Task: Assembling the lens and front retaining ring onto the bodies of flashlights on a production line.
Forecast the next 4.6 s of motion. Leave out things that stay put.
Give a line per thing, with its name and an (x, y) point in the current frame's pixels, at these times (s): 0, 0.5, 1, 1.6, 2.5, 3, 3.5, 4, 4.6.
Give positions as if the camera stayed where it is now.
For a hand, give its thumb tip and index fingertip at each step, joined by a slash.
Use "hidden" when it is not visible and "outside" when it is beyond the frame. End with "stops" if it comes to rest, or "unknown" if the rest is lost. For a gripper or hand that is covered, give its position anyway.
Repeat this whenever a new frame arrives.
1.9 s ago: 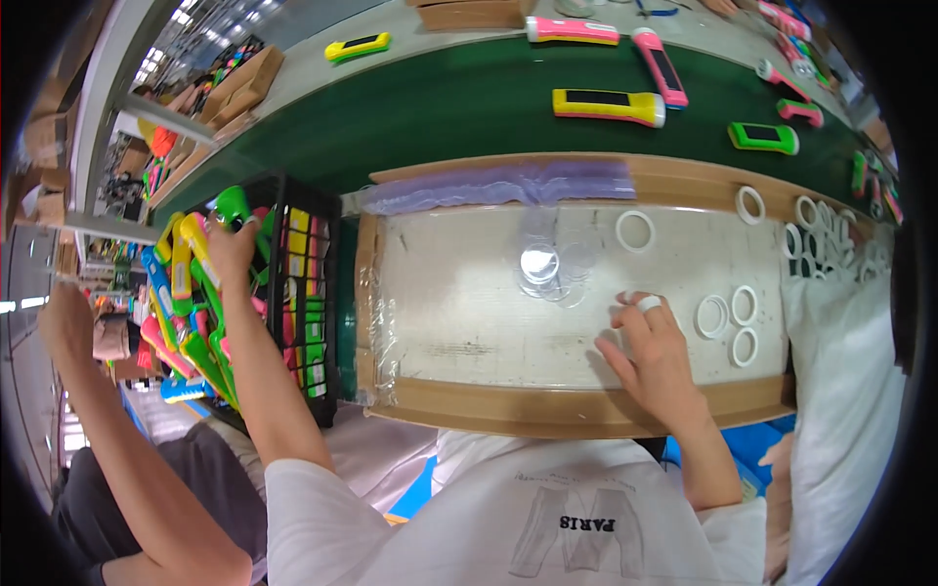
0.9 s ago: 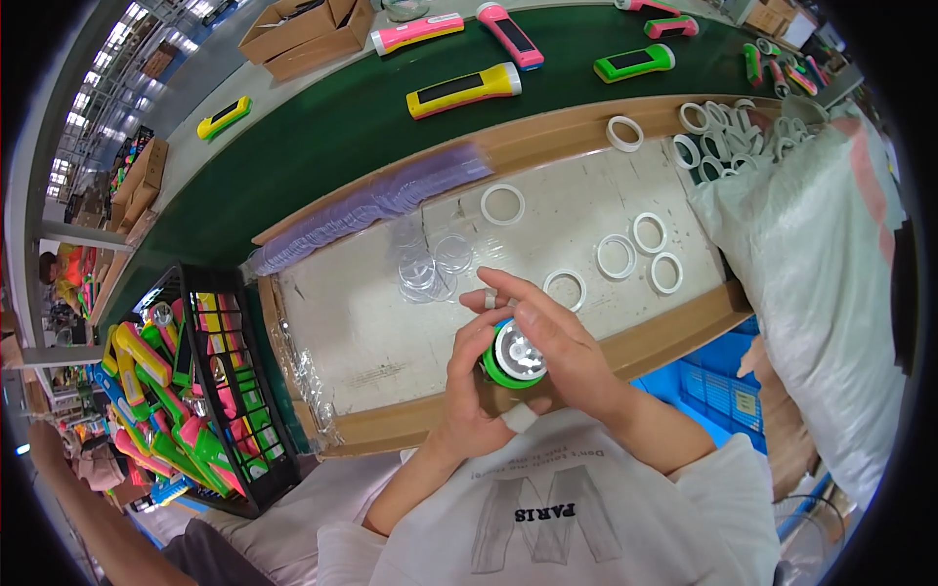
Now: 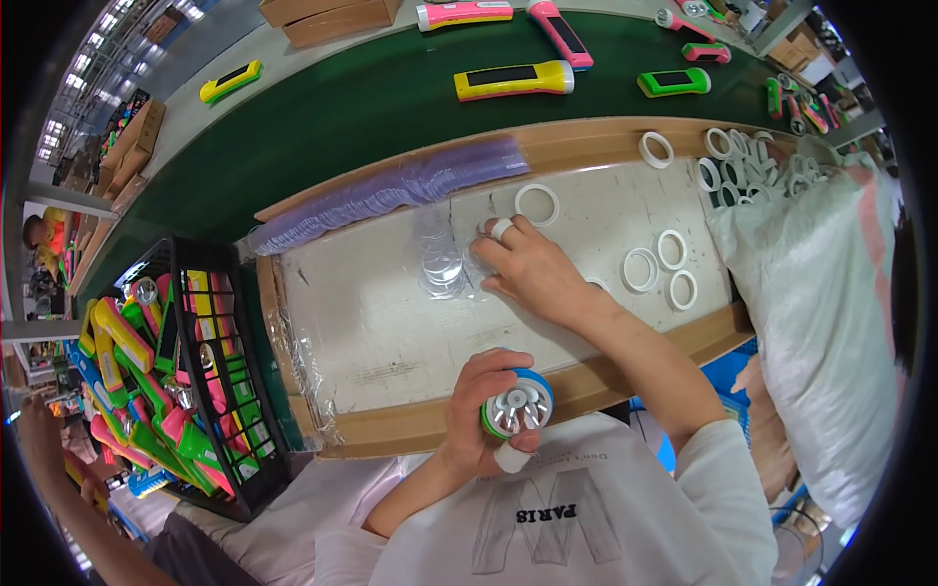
green and blue flashlight: (514, 406) (519, 396) (523, 382) (518, 381) (531, 374) (529, 384) (530, 375) (546, 381) (526, 387)
clear round lens: (482, 255) (502, 245) (537, 377) (528, 378) (541, 372) (537, 381) (568, 377) (572, 388) (548, 396)
white retaining ring: (591, 294) (591, 294) (591, 294) (591, 294) (586, 293) (575, 323) (600, 367) (579, 381) (548, 395)
left hand: (542, 444)/(505, 375) (547, 431)/(508, 358) (558, 415)/(513, 347) (541, 415)/(498, 341) (569, 389)/(538, 329) (563, 398)/(533, 337) (589, 396)/(557, 336) (562, 387)/(547, 338) (546, 403)/(557, 390)
right hand: (493, 282)/(485, 243) (507, 277)/(504, 250) (551, 415)/(542, 389) (548, 408)/(542, 379) (588, 320)/(588, 297) (571, 347)/(571, 328) (591, 409)/(586, 359) (564, 424)/(583, 376) (537, 438)/(573, 396)

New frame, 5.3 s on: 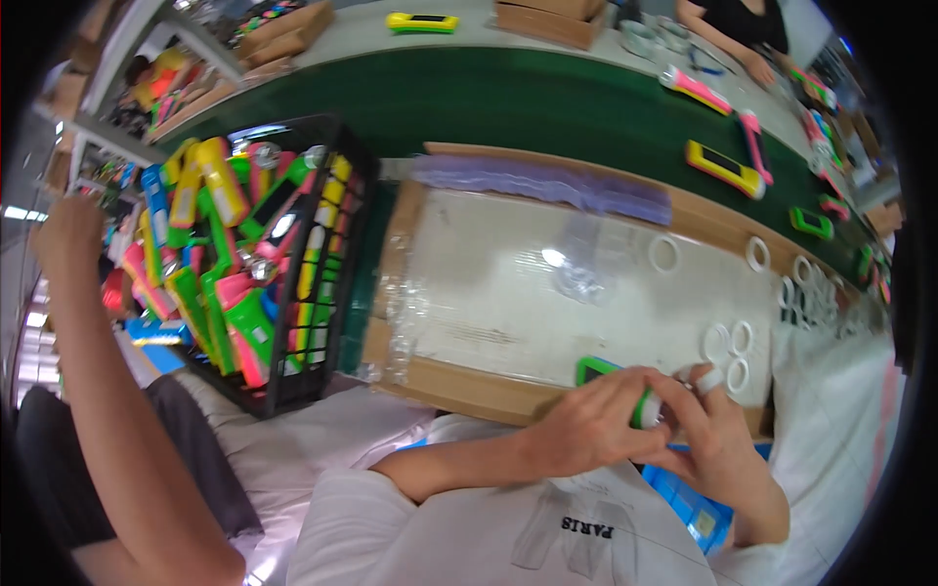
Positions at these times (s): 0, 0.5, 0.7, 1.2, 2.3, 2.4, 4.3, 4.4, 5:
green and blue flashlight: (619, 390) (622, 385) (620, 382) (625, 386) (632, 381) (631, 378) (631, 337) (638, 340) (625, 370)
white retaining ring: (652, 409) (658, 397) (663, 390) (666, 404) (678, 406) (678, 403) hidden hidden (697, 393)
yellow flashlight body: (221, 180) (221, 180) (221, 180) (221, 180) (215, 171) (218, 165) (239, 165) stops
left hand: (647, 434)/(651, 428) (645, 433)/(659, 423) (644, 434)/(651, 422) (650, 440)/(655, 428) (263, 194)/(233, 162) (264, 193)/(235, 161) (628, 353)/(648, 310) (636, 361)/(651, 318) (627, 385)/(655, 340)
right hand: (655, 447)/(661, 384) (660, 438)/(667, 384) (662, 444)/(665, 377) (661, 451)/(681, 379) (667, 425)/(668, 366) (666, 425)/(667, 365) (687, 299)/(655, 279) (691, 309)/(662, 279) (681, 347)/(670, 331)

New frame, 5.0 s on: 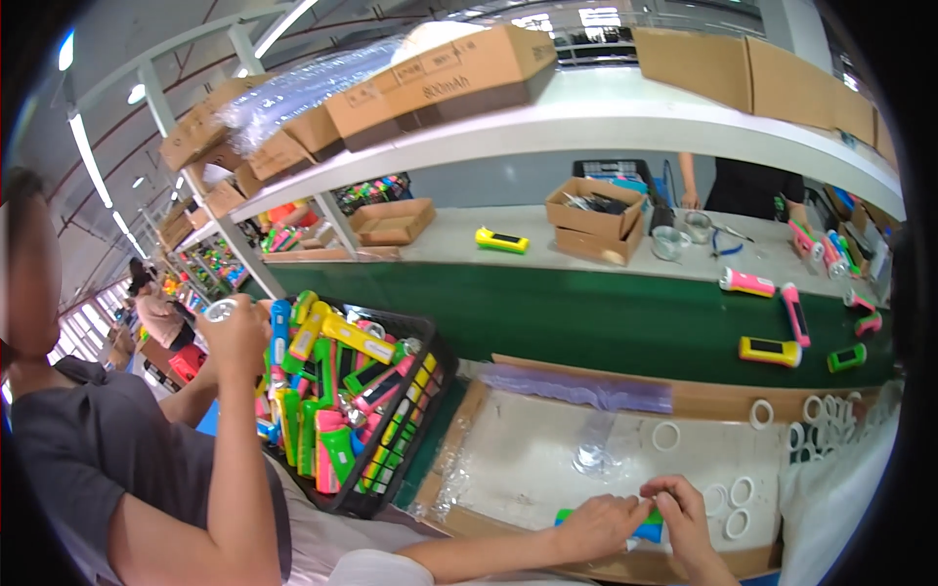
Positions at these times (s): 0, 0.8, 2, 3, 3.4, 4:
green and blue flashlight: (616, 522) (601, 552) (641, 519) (657, 521) stops
white retaining ring: (665, 529) hidden (684, 517) (699, 505) (682, 493) (690, 474)
left hand: (622, 537)/(645, 499) (597, 578)/(619, 547) (624, 532)/(645, 505) (648, 548)/(670, 512) (652, 539)/(657, 518) (651, 520)/(668, 526)
right hand: (658, 498)/(652, 489) (615, 551)/(617, 526) (684, 483)/(663, 485) (717, 484)/(685, 471) (685, 469)/(655, 473) (714, 469)/(687, 450)

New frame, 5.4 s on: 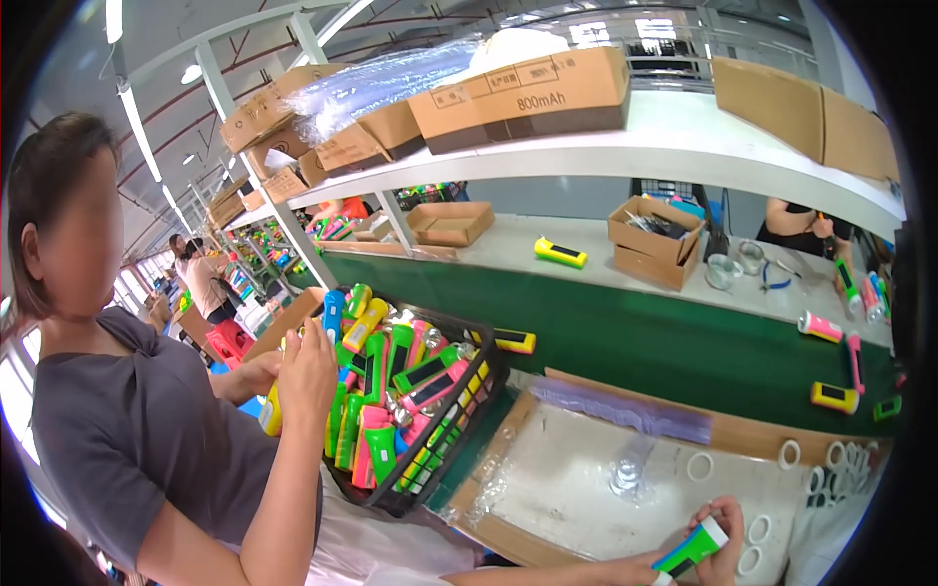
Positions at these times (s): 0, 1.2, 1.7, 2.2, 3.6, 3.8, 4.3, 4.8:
green and blue flashlight: (689, 551) (709, 536) outside (725, 554) (732, 562) (730, 549) (758, 362) (765, 362)
clear round lens: hidden (704, 503) (710, 551) (732, 510) (735, 538) hidden hidden hidden
white retaining ring: (714, 530) (733, 505) (779, 543) (751, 517) (770, 540) (768, 520) (749, 336) (755, 333)
white retaining ring: (735, 519) (735, 519) (735, 519) hidden hidden hidden (733, 518) (725, 501)
left hand: outside/(681, 572) (669, 573)/(669, 557) (612, 485)/(639, 492) (692, 573)/(695, 557) outside/(681, 562) (686, 577)/(697, 551) (713, 444)/(724, 425) (671, 449)/(679, 444)
right hand: (733, 504)/(716, 508) (726, 500)/(707, 480) (748, 558)/(731, 527) (758, 498)/(733, 487) (735, 545)/(742, 528) (773, 514)/(753, 500) (714, 537)/(732, 518) (702, 523)/(727, 491)

